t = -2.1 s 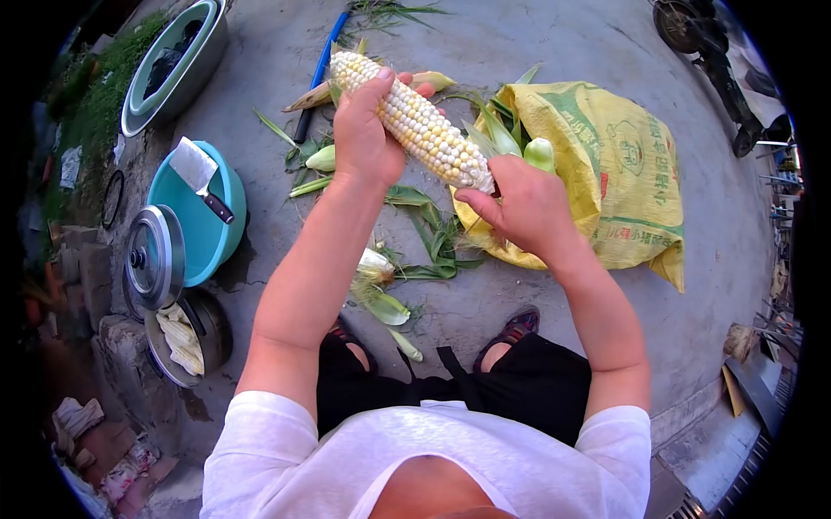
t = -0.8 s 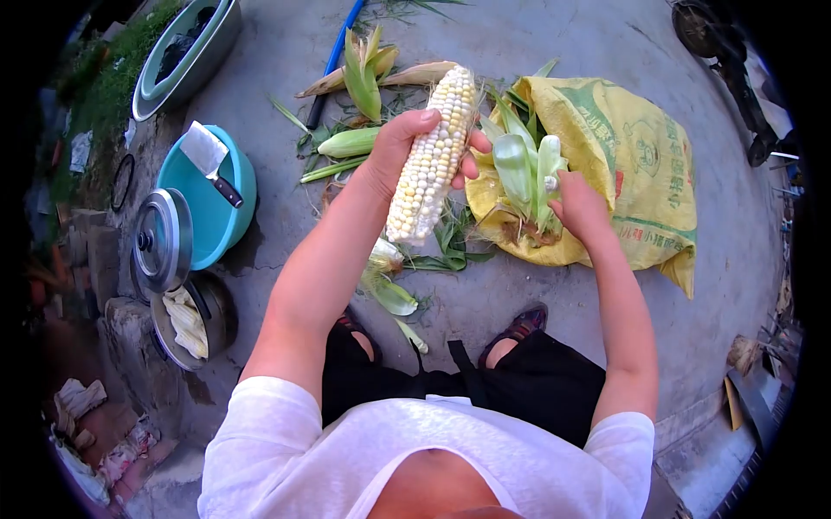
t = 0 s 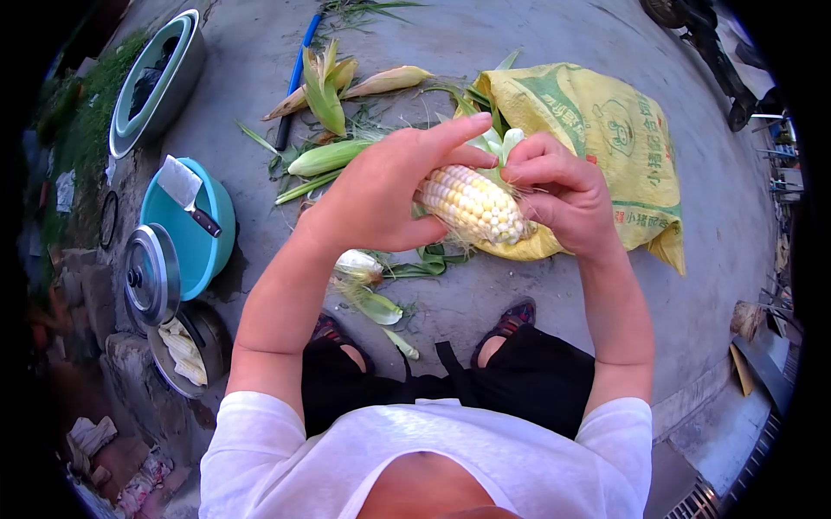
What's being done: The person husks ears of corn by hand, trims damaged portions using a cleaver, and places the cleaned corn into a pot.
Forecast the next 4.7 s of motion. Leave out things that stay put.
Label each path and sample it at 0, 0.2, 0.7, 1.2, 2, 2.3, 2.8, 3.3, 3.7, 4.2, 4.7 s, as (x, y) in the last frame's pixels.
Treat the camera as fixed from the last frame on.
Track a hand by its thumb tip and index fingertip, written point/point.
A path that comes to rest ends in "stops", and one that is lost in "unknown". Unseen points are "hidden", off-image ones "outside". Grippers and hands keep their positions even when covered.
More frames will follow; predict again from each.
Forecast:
yellow and white ear of corn: (465, 201) (460, 199) (348, 155) (330, 157) (334, 140) (342, 151) (196, 373) (175, 383) (183, 370) (161, 377) (166, 358)
left hand: (436, 210)/(480, 115) (435, 199)/(485, 124) (278, 113)/(374, 51) (256, 120)/(344, 62) (274, 103)/(349, 50) (304, 116)/(360, 97) (182, 379)/(185, 356) (167, 380)/(165, 380) (175, 366)/(175, 375) (169, 376)/(160, 380) (171, 363)/(162, 360)
right hand: (514, 214)/(509, 170) (543, 154)/(541, 158) (473, 195)/(440, 180) (394, 272)/(381, 198) (409, 236)/(391, 211) (404, 244)/(393, 203) (371, 238)/(366, 233) (302, 238)/(304, 235) (292, 237)/(294, 234) stops

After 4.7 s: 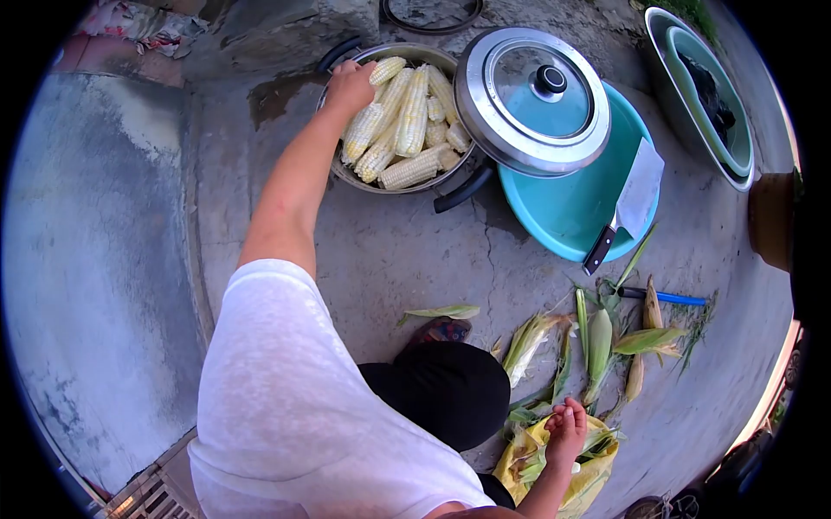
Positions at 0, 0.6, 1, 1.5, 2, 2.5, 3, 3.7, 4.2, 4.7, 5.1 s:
white ear of corn: (523, 348) (523, 348) (523, 348) (509, 356) (561, 397) (581, 433) (584, 447) (620, 383) (609, 445) (605, 439) (612, 440)
bunch of pale corn husks: hidden hidden hidden hidden hidden hidden hidden (555, 473) (572, 493) (569, 493) (582, 492)
left hand: (371, 83)/(372, 63) (366, 76)/(363, 60) (560, 309)/(570, 306) (522, 353)/(529, 358) (584, 357)/(610, 353) (601, 456)/(600, 447) (589, 474)/(601, 456) (662, 387)/(659, 391) (659, 461)/(650, 465) (655, 447)/(645, 463) (570, 461)/(564, 453)
right hand: (571, 408)/(570, 399) (569, 403)/(567, 396) (544, 415)/(543, 407) (515, 424)/(515, 417) (553, 433)/(558, 420) (588, 459)/(596, 451) (600, 479)/(606, 467) (579, 478)/(573, 470) (568, 485)/(572, 469) (566, 483)/(574, 469) (574, 483)/(583, 469)

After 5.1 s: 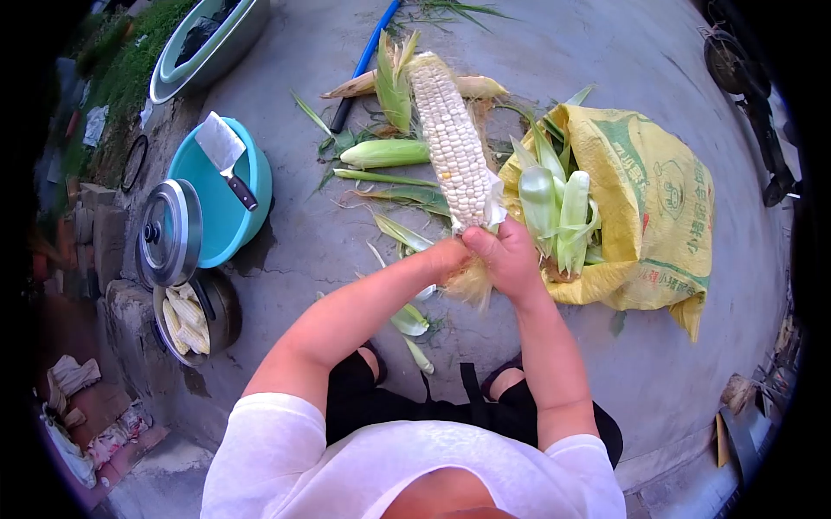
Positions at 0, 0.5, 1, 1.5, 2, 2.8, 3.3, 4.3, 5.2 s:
white ear of corn: (451, 143) (447, 152) (444, 165) (451, 140) (396, 116) (475, 195) (480, 234) (519, 257) (518, 206)
bunch of pale corn husks: (491, 214) (497, 198) (484, 222) (552, 173) stops
left hand: (491, 215)/(493, 218) (427, 118)/(449, 121) (430, 128)/(465, 143) (422, 102)/(470, 108) (356, 76)/(421, 63) (468, 128)/(524, 157) (489, 177)/(516, 211) (538, 248)/(540, 214) (522, 228)/(513, 193)
right hand: (467, 231)/(460, 208) (454, 233)/(469, 200) (453, 258)/(460, 237) (489, 236)/(518, 148) (498, 224)/(492, 203) (523, 215)/(559, 130) (632, 160)/(622, 159) (577, 232)/(584, 211) (549, 179)/(535, 194)

